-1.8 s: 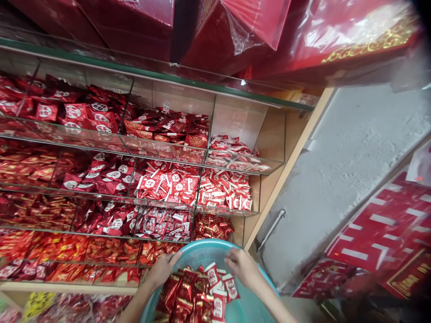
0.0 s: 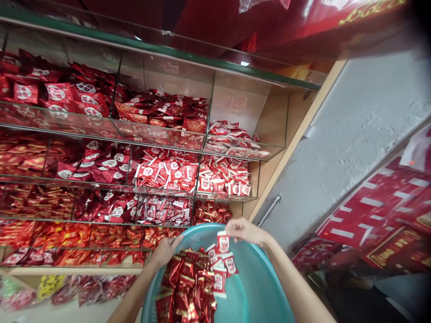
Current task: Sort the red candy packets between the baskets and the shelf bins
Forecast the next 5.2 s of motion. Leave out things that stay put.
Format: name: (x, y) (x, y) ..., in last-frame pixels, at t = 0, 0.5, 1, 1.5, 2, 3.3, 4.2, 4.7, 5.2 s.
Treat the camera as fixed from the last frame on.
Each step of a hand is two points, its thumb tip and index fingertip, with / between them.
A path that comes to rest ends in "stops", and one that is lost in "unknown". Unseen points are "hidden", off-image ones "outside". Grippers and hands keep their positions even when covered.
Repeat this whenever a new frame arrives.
teal plastic basket: (217, 287) (215, 289) (215, 284) (216, 276) (215, 271) (216, 283) (216, 270) (216, 271) (217, 281)
red and white candy packet: (223, 242) (233, 281) (233, 285) (233, 285) (233, 282) hidden (234, 283) (234, 283) (235, 286)
red and white candy packet: hidden hidden hidden hidden (230, 175) (224, 261) (225, 258) stops
right hand: (227, 234)/(227, 236) (234, 271)/(236, 269) unknown

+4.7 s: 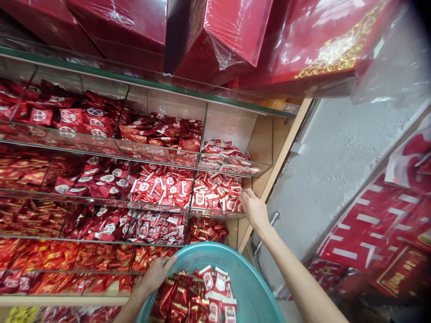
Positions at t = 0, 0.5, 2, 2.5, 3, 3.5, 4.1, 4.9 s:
teal plastic basket: (210, 298) (211, 310) (212, 306) (211, 308) (208, 321) (209, 322) (210, 321) (211, 304)
red and white candy packet: hidden hidden (235, 203) (234, 203) (225, 258) (232, 291) (233, 293) (234, 294)
right hand: (243, 198)/(241, 199) (242, 205)/(238, 205) (239, 202)/(235, 196) (241, 202)/(238, 202) (227, 248)/(226, 253) (238, 274)/(236, 279) (240, 276)/(236, 273) (227, 200)/(226, 196)

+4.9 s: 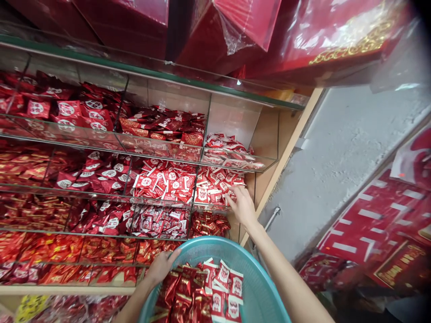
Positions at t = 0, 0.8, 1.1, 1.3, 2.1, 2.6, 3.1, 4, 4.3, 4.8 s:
teal plastic basket: (214, 294) (214, 297) (216, 309) (214, 309) (216, 297) (216, 300) (215, 309) stops
red and white candy packet: hidden (235, 186) (222, 218) (222, 249) (218, 263) (217, 262) (217, 262) hidden hidden hidden
red and white candy packet: hidden hidden hidden hidden (245, 199) (244, 200) (234, 230) (229, 266) (224, 267) (221, 265)
right hand: (229, 195)/(229, 191) (235, 188)/(232, 188) (234, 220)/(233, 221) (230, 247)/(230, 252) (238, 216)/(235, 216) (250, 198)/(247, 198) (247, 223)/(243, 223) (233, 257)/(228, 257) (227, 263)/(221, 255) (222, 261)/(218, 261)

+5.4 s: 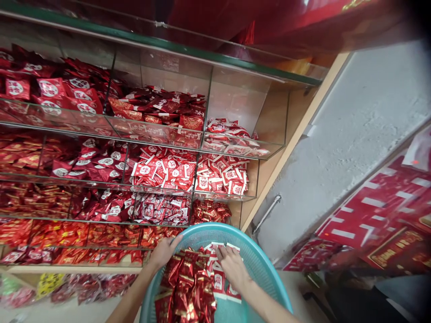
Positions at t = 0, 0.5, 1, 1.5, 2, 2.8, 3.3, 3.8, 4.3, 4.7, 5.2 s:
teal plastic basket: (215, 287) (214, 277) (215, 273) (215, 277) (216, 290) (217, 291) (216, 284) (216, 284) (217, 283) (217, 288) (217, 288)
red and white candy packet: hidden hidden hidden (233, 176) (226, 246) (217, 280) (218, 282) stops
red and white candy packet: hidden hidden hidden hidden hidden hidden hidden hidden (238, 177) (241, 207) (212, 243)
right hand: (224, 257)/(216, 248) (226, 237)/(219, 230) (233, 178)/(227, 165) (233, 179)/(229, 165) (228, 249)/(227, 233) (220, 284)/(219, 259) (220, 274)/(219, 259) (239, 185)/(234, 176) (240, 180)/(233, 169) (242, 214)/(242, 194) (215, 249)/(213, 239)

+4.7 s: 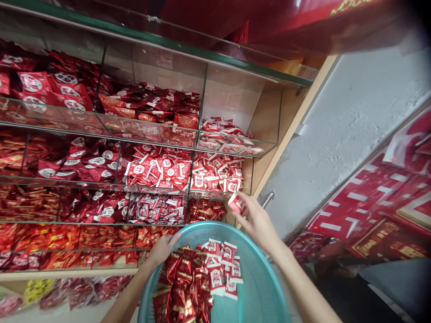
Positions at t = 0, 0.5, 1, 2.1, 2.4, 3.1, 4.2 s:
teal plastic basket: (213, 285) (213, 285) (213, 280) (214, 280) (213, 285) (213, 280) (213, 270)
red and white candy packet: (236, 205) (208, 241) (206, 245) stops
red and white candy packet: hidden hidden hidden (226, 185) (222, 221) (223, 246) (221, 246)
right hand: (237, 212)/(237, 192) (211, 247)/(209, 237) (208, 236)/(208, 228) (232, 184)/(230, 186) (227, 212)/(225, 215) (227, 235)/(228, 236) (208, 170)/(207, 157)

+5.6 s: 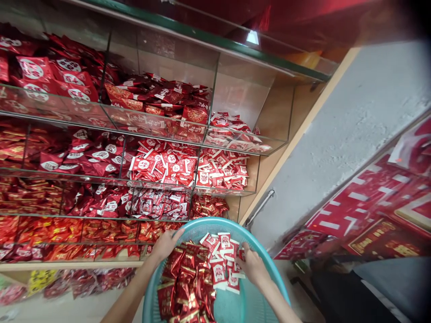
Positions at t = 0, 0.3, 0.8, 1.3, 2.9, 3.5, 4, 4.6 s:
red and white candy packet: (240, 255) (240, 256) (242, 266) (242, 291) (241, 297) (241, 299) (238, 306) (239, 303)
red and white candy packet: hidden hidden hidden hidden (228, 172) (233, 228) (229, 273) (229, 277)
right hand: (240, 258)/(240, 249) (238, 259)/(239, 248) (243, 266)/(245, 253) (243, 266)/(246, 252) (229, 171)/(234, 168) (237, 227)/(240, 226) (234, 276)/(234, 261) (233, 268)/(234, 268)

